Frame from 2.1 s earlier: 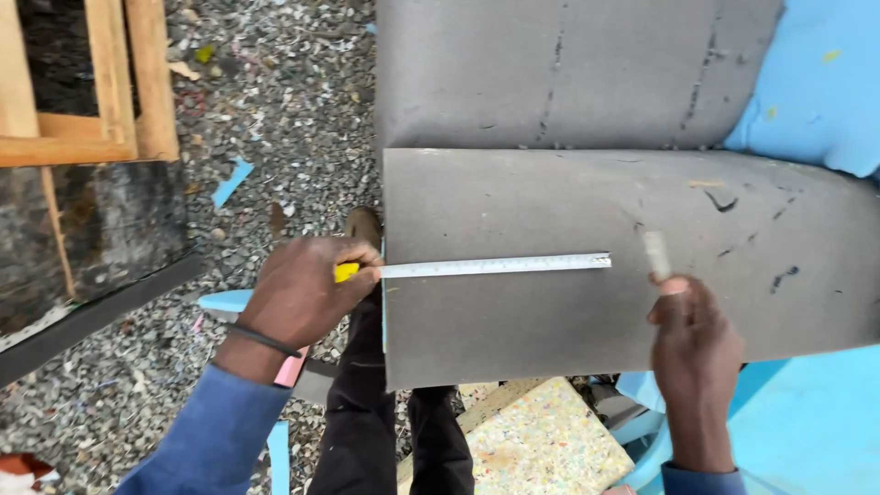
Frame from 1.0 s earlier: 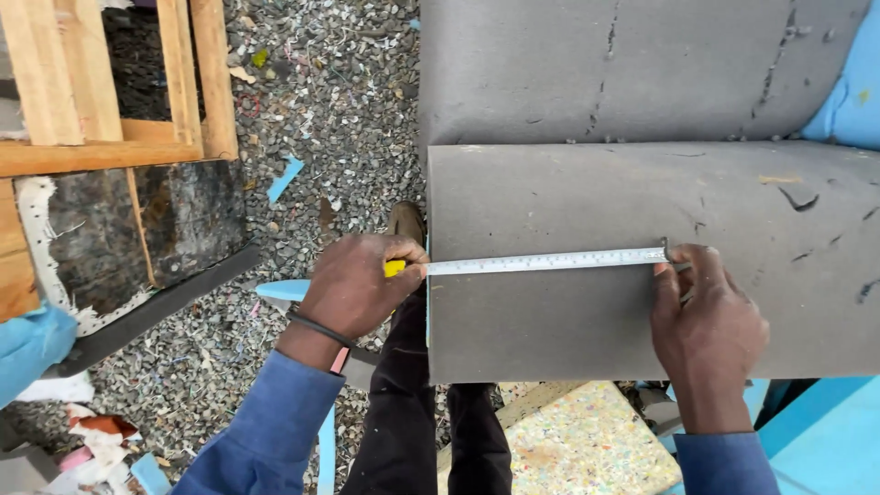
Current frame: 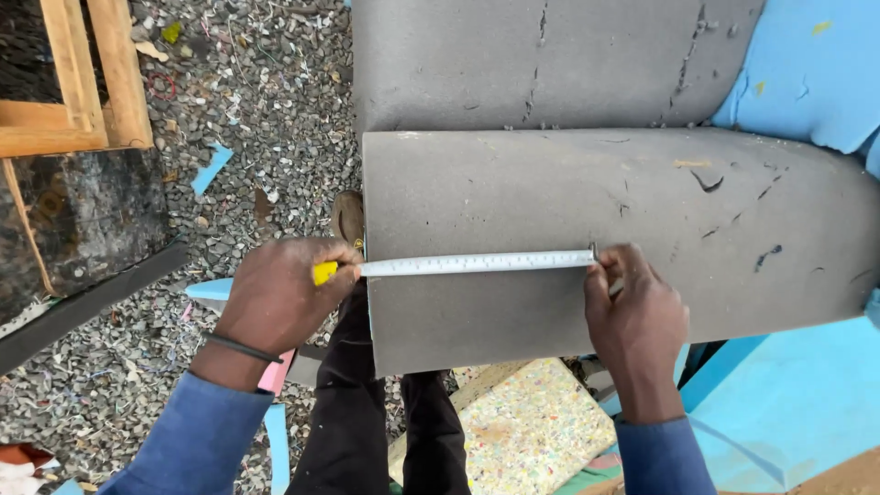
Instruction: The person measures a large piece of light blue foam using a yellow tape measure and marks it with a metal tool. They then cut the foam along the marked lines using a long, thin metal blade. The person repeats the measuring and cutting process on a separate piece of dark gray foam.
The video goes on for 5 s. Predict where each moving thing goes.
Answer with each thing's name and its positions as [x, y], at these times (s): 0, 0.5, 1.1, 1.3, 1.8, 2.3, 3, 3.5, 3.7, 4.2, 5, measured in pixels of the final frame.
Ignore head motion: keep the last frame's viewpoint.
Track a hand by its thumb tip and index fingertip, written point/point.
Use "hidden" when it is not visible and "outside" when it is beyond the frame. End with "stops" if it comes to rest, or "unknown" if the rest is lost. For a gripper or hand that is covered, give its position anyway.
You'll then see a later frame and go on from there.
yellow tape measure: [326, 272] [327, 308] [312, 179] [316, 178] [313, 179] [310, 196] [333, 200] [382, 220] [445, 196] [556, 155] [548, 154]
long thin metal blade: [595, 254] [601, 291] [605, 143] [601, 143] [785, 281] [811, 324] [621, 175] [684, 207] [733, 182] [823, 216] outside
left hand: [353, 272]/[362, 269] [366, 299]/[363, 307] [336, 153]/[342, 170] [339, 149]/[347, 167] [338, 155]/[340, 169] [341, 162]/[343, 180] [364, 188]/[366, 205] [407, 201]/[416, 214] [475, 174]/[474, 177] [574, 148]/[584, 157] [561, 154]/[576, 158]
right hand: [596, 272]/[604, 269] [602, 306]/[604, 304] [608, 140]/[601, 154] [600, 136]/[599, 153] [598, 136]/[589, 156] [599, 166]/[592, 173] [633, 179]/[636, 198] [696, 220]/[692, 232] [744, 197]/[741, 203] [806, 142]/[795, 160] [778, 148]/[772, 155]

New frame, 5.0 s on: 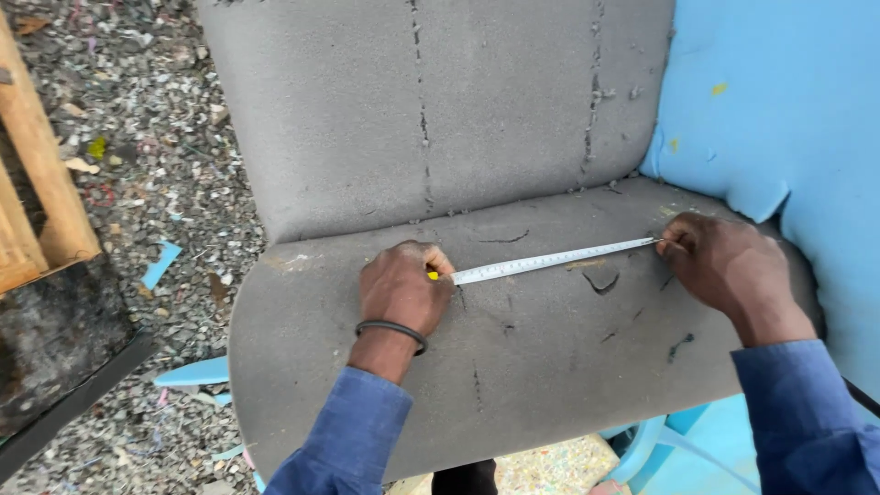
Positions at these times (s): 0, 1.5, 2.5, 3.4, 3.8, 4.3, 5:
yellow tape measure: [433, 275] [435, 278] [409, 242] [412, 246] [412, 248] [416, 294] [431, 379]
long thin metal blade: [859, 396] outside [787, 247] [783, 177] [781, 198] hidden hidden
left hand: [438, 282]/[452, 287] [449, 286]/[457, 286] [417, 224]/[431, 228] [426, 223]/[433, 226] [429, 226]/[436, 225] [439, 295]/[444, 297] [461, 372]/[464, 371]
right hand: [668, 245]/[669, 246] [687, 256]/[680, 267] [606, 187]/[611, 189] [614, 203]/[619, 200] [600, 192]/[611, 198] [681, 248]/[688, 247] [666, 330]/[673, 322]

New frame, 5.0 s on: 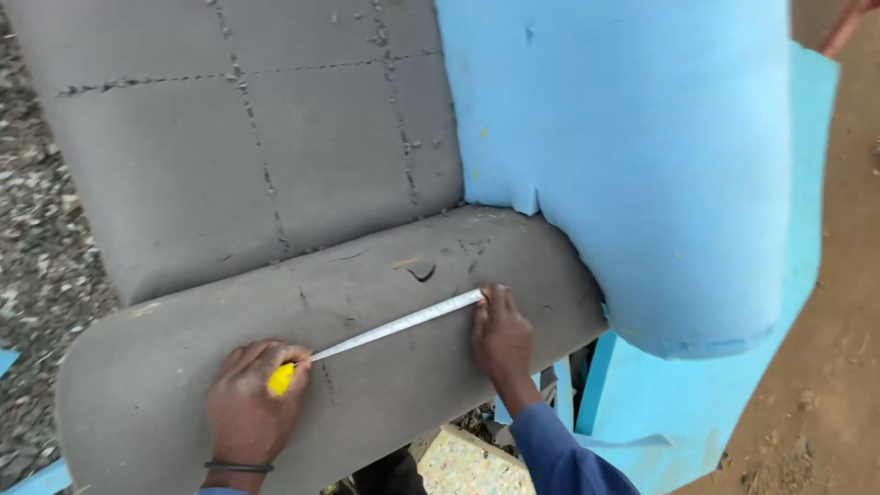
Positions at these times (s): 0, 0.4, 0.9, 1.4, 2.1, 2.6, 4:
yellow tape measure: [280, 378] [292, 365] [291, 361] [294, 352] stops

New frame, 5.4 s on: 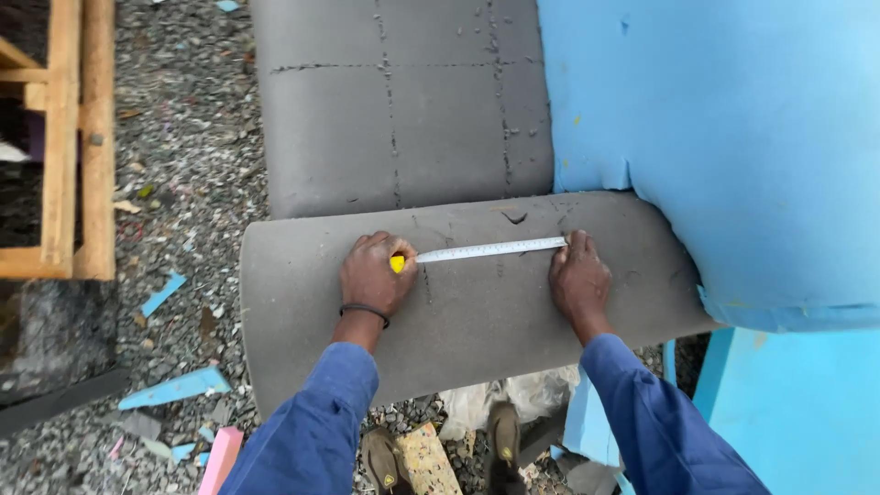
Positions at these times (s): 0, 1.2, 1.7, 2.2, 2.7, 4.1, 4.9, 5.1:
long thin metal blade: hidden hidden hidden hidden hidden [605, 344] [626, 341] [632, 338]
right hand: [562, 250]/[567, 247] [564, 254]/[570, 243] [564, 252]/[566, 242] [568, 250]/[573, 244] [564, 252]/[568, 242] [573, 247]/[578, 245] stops

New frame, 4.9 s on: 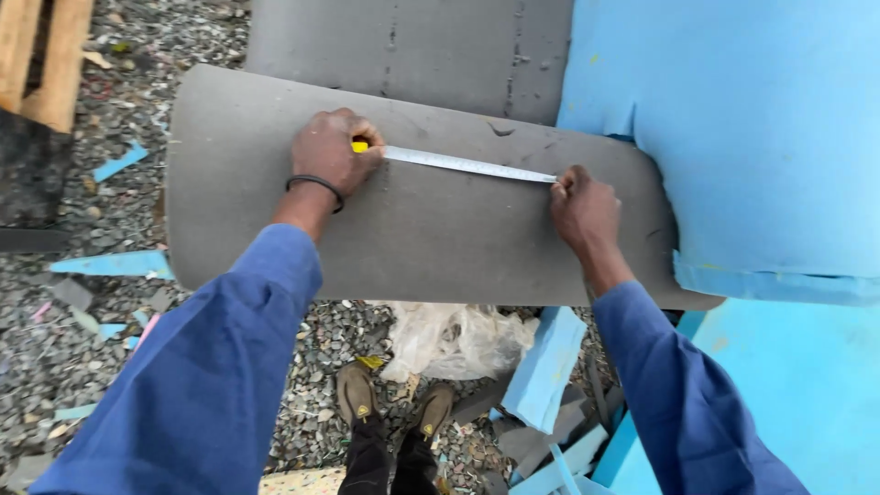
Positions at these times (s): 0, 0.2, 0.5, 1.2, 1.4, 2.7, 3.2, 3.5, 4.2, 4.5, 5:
yellow tape measure: [360, 146] [361, 147] [362, 148] [342, 300] [330, 328] [128, 309] [161, 277] [159, 279] [151, 276] [140, 277] [185, 336]
long thin metal blade: [588, 286] [595, 283] [604, 279] [579, 426] [551, 430] [363, 455] [350, 424] [346, 418] [344, 442] [349, 425] [389, 470]
left hand: [385, 149]/[378, 148] [387, 150]/[379, 145] [386, 151]/[380, 147] [370, 292]/[369, 295] [361, 323]/[359, 327] [140, 304]/[147, 305] [159, 278]/[149, 284] [163, 277]/[152, 282] [164, 275]/[165, 272] [166, 274]/[170, 268] [200, 324]/[202, 324]
right hand: [556, 186]/[563, 191] [556, 177]/[564, 185] [560, 195]/[566, 203] [562, 317]/[568, 316] [560, 345]/[564, 340] [381, 317]/[386, 314] [381, 297]/[384, 292] [377, 297]/[380, 294] [376, 312]/[376, 304] [380, 294]/[378, 290] [409, 342]/[412, 334]

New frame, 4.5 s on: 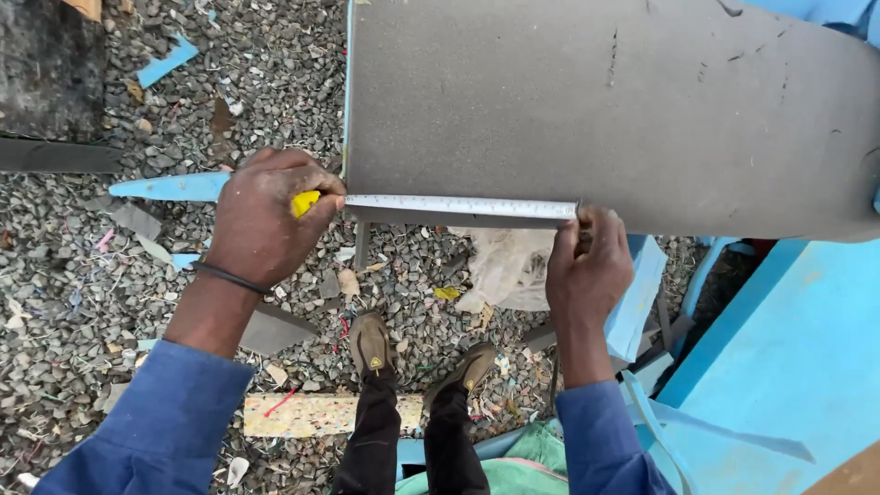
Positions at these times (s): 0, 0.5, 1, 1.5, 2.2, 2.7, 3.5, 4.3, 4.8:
yellow tape measure: [305, 202] [352, 273] [554, 200] [546, 205] [546, 206] [541, 206] [539, 216] [317, 94] [321, 95]
long thin metal blade: [555, 371] [578, 413] [738, 372] [719, 353] [733, 367] hidden hidden [635, 305] [635, 301]
left hand: [336, 198]/[340, 190] [383, 260]/[382, 259] [585, 198]/[591, 203] [574, 204]/[583, 205] [565, 200]/[579, 199] [573, 202]/[584, 202] [580, 219]/[583, 217] [343, 92]/[346, 102] [343, 88]/[347, 102]
right hand: [579, 224]/[579, 218] [583, 278]/[587, 270] [778, 233]/[780, 241] [750, 228]/[753, 229] [733, 236]/[738, 233] [716, 248]/[720, 258] [760, 247]/[762, 246] [625, 133]/[628, 134] [613, 136]/[620, 136]

